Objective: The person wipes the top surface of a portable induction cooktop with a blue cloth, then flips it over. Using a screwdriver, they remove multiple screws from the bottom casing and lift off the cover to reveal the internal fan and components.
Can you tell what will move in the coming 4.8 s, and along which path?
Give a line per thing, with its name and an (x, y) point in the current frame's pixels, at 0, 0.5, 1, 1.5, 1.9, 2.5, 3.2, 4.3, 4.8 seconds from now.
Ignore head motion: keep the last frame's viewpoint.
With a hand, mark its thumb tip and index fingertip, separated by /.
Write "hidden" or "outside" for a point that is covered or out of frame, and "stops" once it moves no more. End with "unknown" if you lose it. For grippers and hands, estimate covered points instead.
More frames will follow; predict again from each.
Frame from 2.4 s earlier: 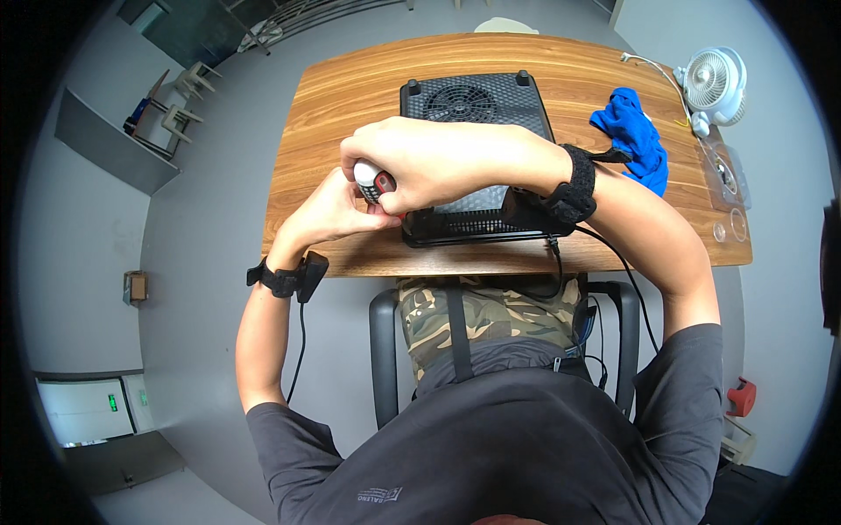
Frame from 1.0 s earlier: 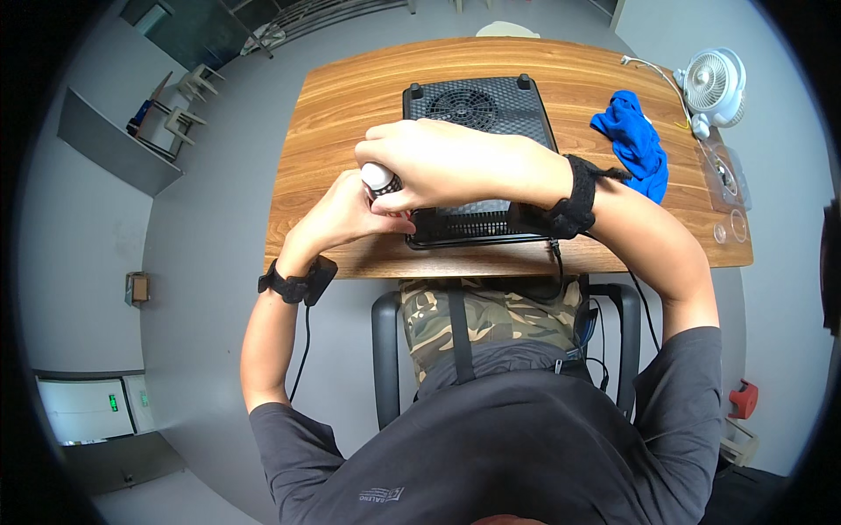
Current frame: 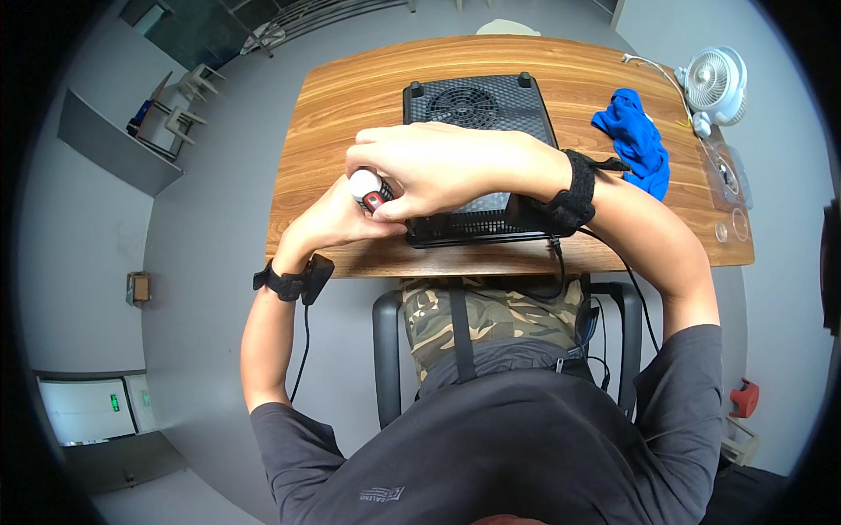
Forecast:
stars-and-stripes screwdriver: (372, 194) (370, 189) (370, 185) (372, 188) (371, 192) (375, 189) (412, 140) (440, 133) (472, 110)
left hand: (399, 229)/(395, 194) (402, 229)/(396, 201) (404, 230)/(397, 186) (406, 228)/(398, 195) (405, 230)/(398, 198) (402, 228)/(398, 197) (405, 242)/(405, 238) (373, 214)/(369, 209) (374, 203)/(372, 198)
right hand: (383, 210)/(371, 178) (384, 202)/(365, 174) (384, 197)/(358, 169) (389, 199)/(362, 172) (380, 207)/(360, 179) (379, 199)/(361, 170) (407, 145)/(402, 111) (438, 140)/(434, 107) (464, 120)/(458, 80)

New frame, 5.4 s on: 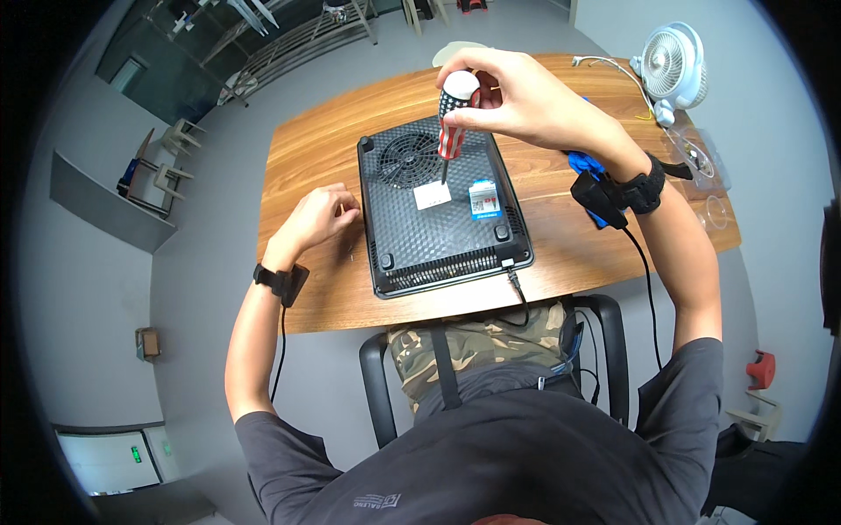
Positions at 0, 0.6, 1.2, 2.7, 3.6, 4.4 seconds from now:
stars-and-stripes screwdriver: (455, 119) (468, 65) (461, 36) (430, 17) (408, 32) (470, 53)
left hand: (354, 212)/(352, 209) (379, 122)/(380, 120) (368, 128)/(370, 124) (358, 118)/(361, 115) (366, 128)/(371, 123) (446, 130)/(452, 121)
right hand: (447, 121)/(444, 88) (465, 63)/(466, 47) (459, 30)/(456, 13) (430, 4)/outside (404, 29)/(405, 15) (468, 56)/(469, 40)

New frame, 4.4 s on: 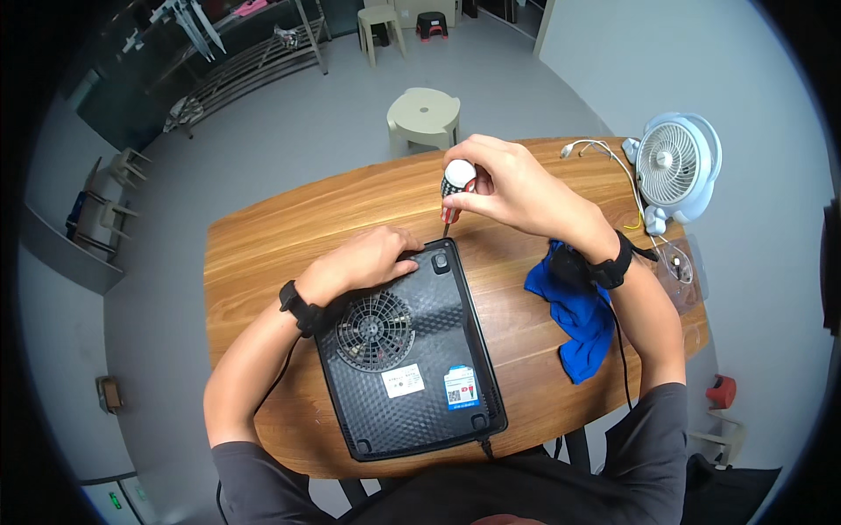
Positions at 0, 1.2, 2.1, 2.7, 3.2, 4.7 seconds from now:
stars-and-stripes screwdriver: (455, 194) (455, 196) (444, 200) (438, 204) stops
left hand: (412, 268)/(418, 247) (448, 233)/(446, 223) (452, 235)/(440, 217) (445, 238)/(441, 215) (446, 232)/(437, 210) (454, 233)/(444, 209)
right hand: (452, 201)/(454, 169) (450, 210)/(450, 173) (442, 213)/(440, 185) (440, 224)/(433, 187) (441, 223)/(425, 185) (446, 212)/(430, 185)

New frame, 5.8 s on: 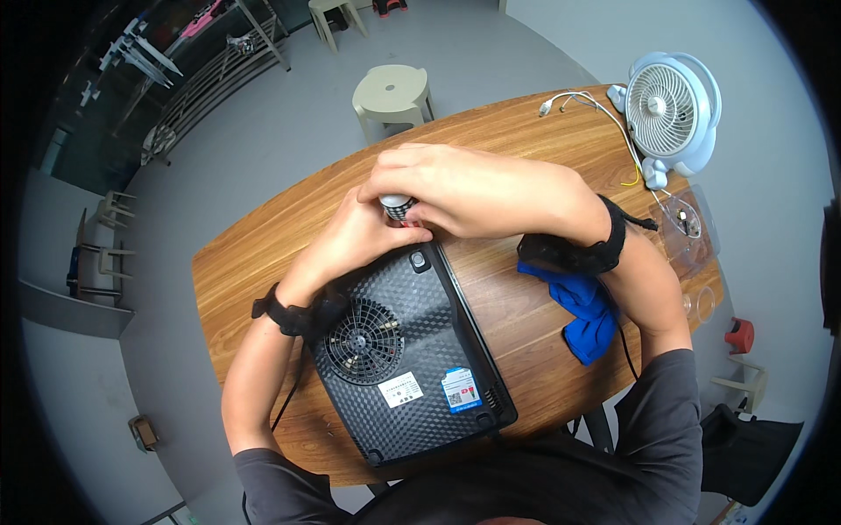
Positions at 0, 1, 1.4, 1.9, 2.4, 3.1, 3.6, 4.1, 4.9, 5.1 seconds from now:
stars-and-stripes screwdriver: (398, 210) (398, 208) (398, 212) (394, 202) (387, 197) (388, 195) (392, 198) stops
left hand: (426, 231)/(410, 202) (416, 239)/(403, 207) (418, 238)/(402, 209) (404, 233)/(392, 208) (412, 227)/(398, 205) (403, 226)/(388, 211) (410, 227)/(391, 216) (406, 230)/(392, 210) (417, 225)/(399, 210) (417, 225)/(400, 210)
right hand: (407, 220)/(370, 195) (403, 223)/(376, 190) (403, 232)/(370, 200) (396, 222)/(375, 188) (394, 215)/(378, 178) (393, 211)/(374, 175) (399, 211)/(378, 177) (405, 211)/(371, 173) stops

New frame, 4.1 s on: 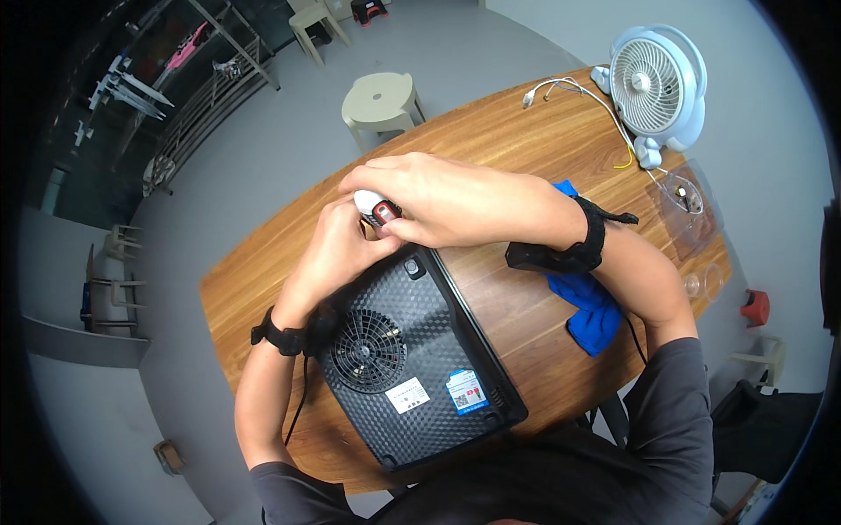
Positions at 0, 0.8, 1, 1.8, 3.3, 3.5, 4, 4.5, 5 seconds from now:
stars-and-stripes screwdriver: (378, 211) (381, 214) (381, 212) (381, 214) (375, 217) (374, 220) (376, 220) (372, 236) (387, 226)
left hand: (396, 240)/(381, 221) (405, 234)/(388, 221) (406, 234)/(389, 221) (410, 236)/(394, 218) (404, 241)/(394, 212) (404, 242)/(397, 213) (399, 246)/(393, 222) (404, 257)/(393, 223) (411, 252)/(402, 228)
right hand: (388, 222)/(352, 190) (392, 221)/(350, 186) (393, 221)/(349, 186) (389, 229)/(350, 194) (387, 232)/(347, 196) (382, 242)/(353, 199) (375, 246)/(366, 203) (379, 259)/(358, 219) (393, 256)/(378, 210)

